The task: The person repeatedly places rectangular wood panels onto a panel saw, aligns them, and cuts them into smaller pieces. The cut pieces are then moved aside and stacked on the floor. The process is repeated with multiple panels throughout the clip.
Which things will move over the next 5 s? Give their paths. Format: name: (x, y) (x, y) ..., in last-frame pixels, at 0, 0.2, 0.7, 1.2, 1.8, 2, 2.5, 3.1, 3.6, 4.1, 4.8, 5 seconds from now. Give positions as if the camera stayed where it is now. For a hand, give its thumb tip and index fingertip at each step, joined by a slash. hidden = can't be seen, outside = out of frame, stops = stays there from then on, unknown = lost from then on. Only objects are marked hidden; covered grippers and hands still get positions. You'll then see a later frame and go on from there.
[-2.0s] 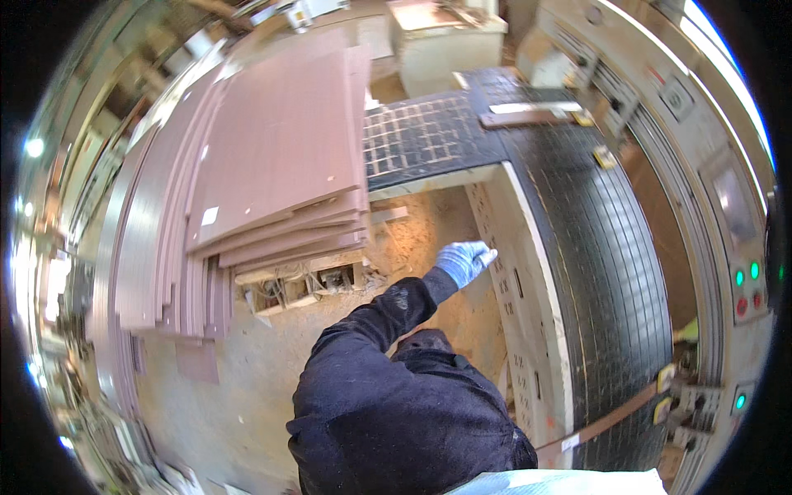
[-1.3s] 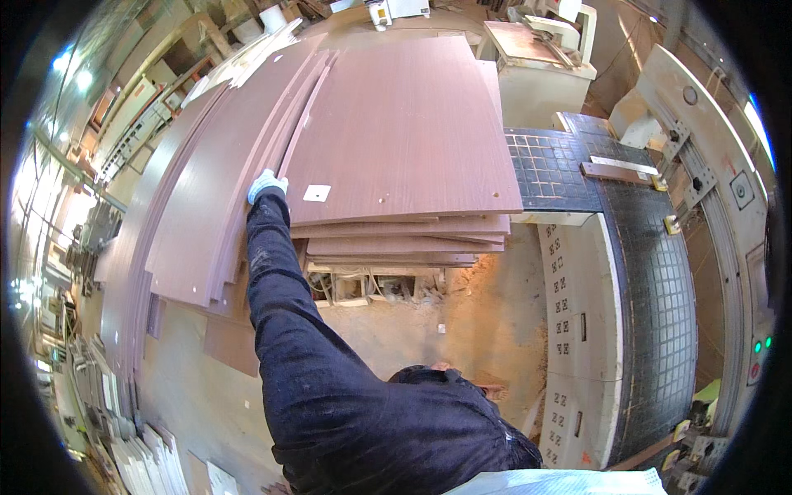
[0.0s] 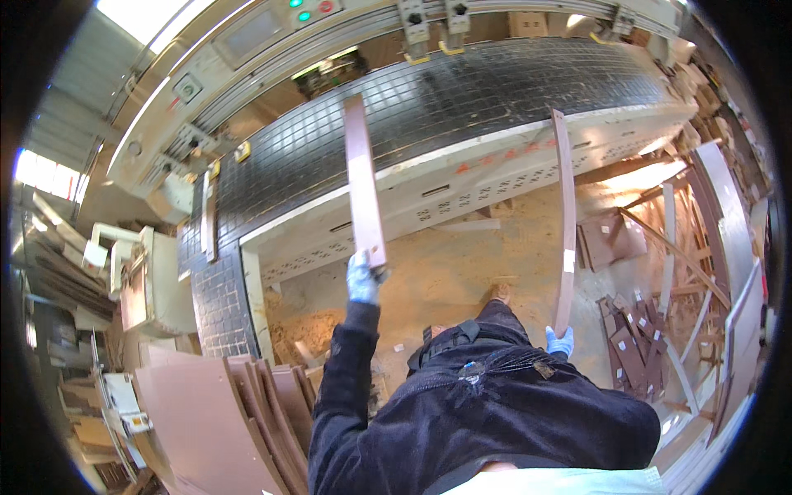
long narrow brown wood strip: (568, 217) (585, 227) (609, 253) (608, 248) (588, 239) (585, 234) (573, 244) (566, 299) (676, 320) hidden hidden hidden
brown wood strip with white label: (363, 179) (423, 151) (435, 119) (435, 120) (434, 121) (434, 121) (441, 107) stops
left hand: (358, 251)/(367, 250) (424, 194)/(427, 196) (454, 160)/(454, 166) (459, 158)/(465, 165) (455, 156)/(462, 168) (452, 155)/(465, 170) outside outside (505, 171)/(504, 155) (466, 262)/(454, 252) (277, 342)/(257, 350) (265, 370)/(256, 374)
right hand: (547, 330)/(562, 327) (557, 335)/(567, 336) (575, 320)/(580, 324) (574, 301)/(579, 306) (568, 291)/(572, 294) (567, 288)/(571, 290) (561, 285)/(564, 287) (533, 311)/(522, 317) (662, 306)/(647, 307) (544, 242)/(538, 246) (431, 252)/(434, 253) (379, 260)/(380, 259)

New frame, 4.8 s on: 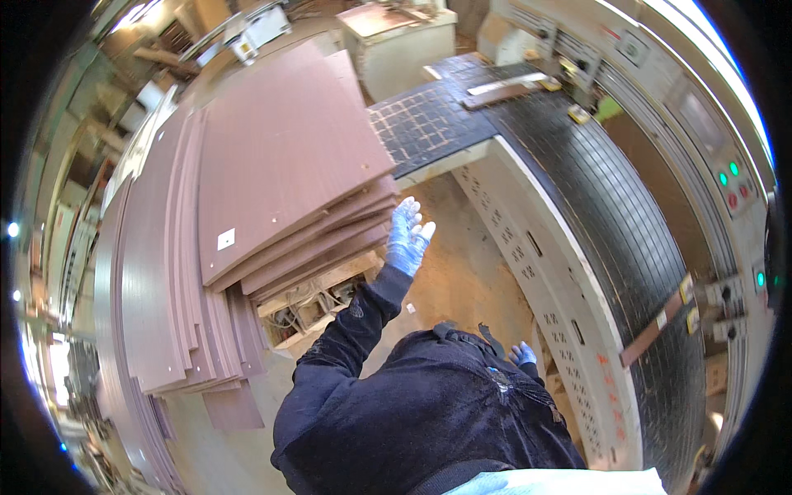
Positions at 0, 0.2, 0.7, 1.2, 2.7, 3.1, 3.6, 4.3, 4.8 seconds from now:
short brown wood strip: (501, 95) (501, 95) (501, 95) (500, 98) outside hidden hidden hidden hidden
large rectangular brown wood panel: (285, 148) (285, 148) (285, 148) (285, 148) (285, 148) (285, 148) (273, 146) (401, 161) (442, 169)
left hand: (421, 226)/(403, 203) (385, 219)/(373, 204) (341, 221)/(336, 220) (339, 226)/(332, 232) outside outside/(422, 489) (365, 411)/(368, 405) (433, 214)/(428, 213) (390, 206)/(384, 208)
right hand: (521, 340)/(519, 341) (507, 292)/(508, 291) (495, 149)/(495, 141) (471, 116)/(460, 105) (389, 292)/(385, 295) (348, 210)/(340, 201) (347, 167)/(340, 170) (531, 171)/(523, 176) (574, 173)/(569, 180)

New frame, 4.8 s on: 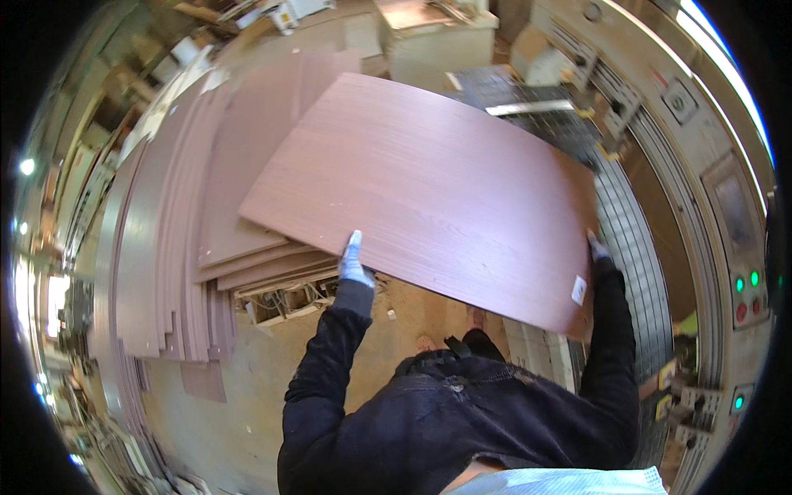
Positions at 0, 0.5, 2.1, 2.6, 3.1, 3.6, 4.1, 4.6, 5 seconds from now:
brown wood strip with white label: hidden hidden (659, 374) (659, 374) (659, 374) (659, 374) (659, 374) (659, 374) (627, 365)
large rectangular brown wood panel: (439, 198) (468, 205) (506, 206) (512, 195) (520, 192) (516, 182) stops
left hand: (361, 239)/(361, 235) (460, 288)/(453, 286) (427, 294)/(436, 299) (438, 275)/(447, 284) (449, 273)/(459, 284) (411, 300)/(424, 300) (411, 297)/(413, 301) (437, 328)/(438, 328) (432, 342)/(434, 339)
right hand: (588, 228)/(582, 232) (596, 210)/(602, 206) (579, 253)/(604, 248) unknown

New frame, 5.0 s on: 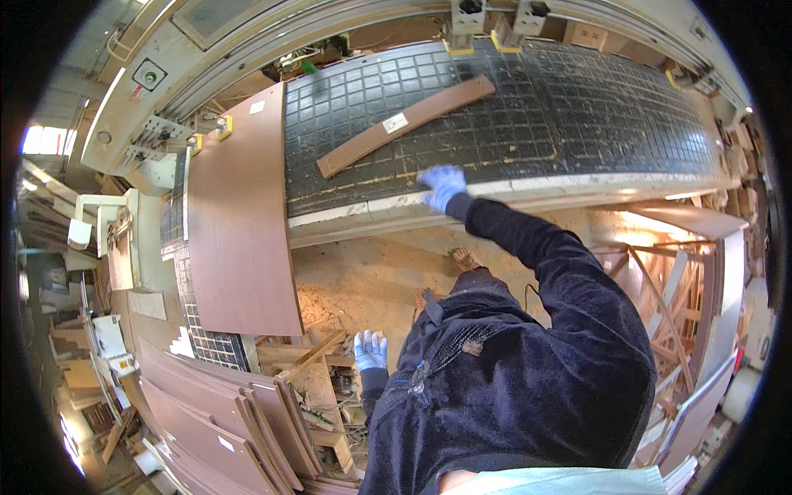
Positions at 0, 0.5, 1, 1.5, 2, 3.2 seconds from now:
brown wood strip with white label: (406, 123) (409, 129) (481, 119) (486, 120) (486, 120) hidden
left hand: (354, 338)/(359, 332) (380, 348)/(381, 343) (367, 327)/(369, 322) (379, 339)/(382, 336) (394, 322)/(393, 318) (453, 426)/(453, 420)
right hand: (428, 195)/(425, 179) (450, 146)/(449, 117) (476, 152)/(495, 129) (485, 75)/(497, 59) outside (405, 351)/(399, 350)

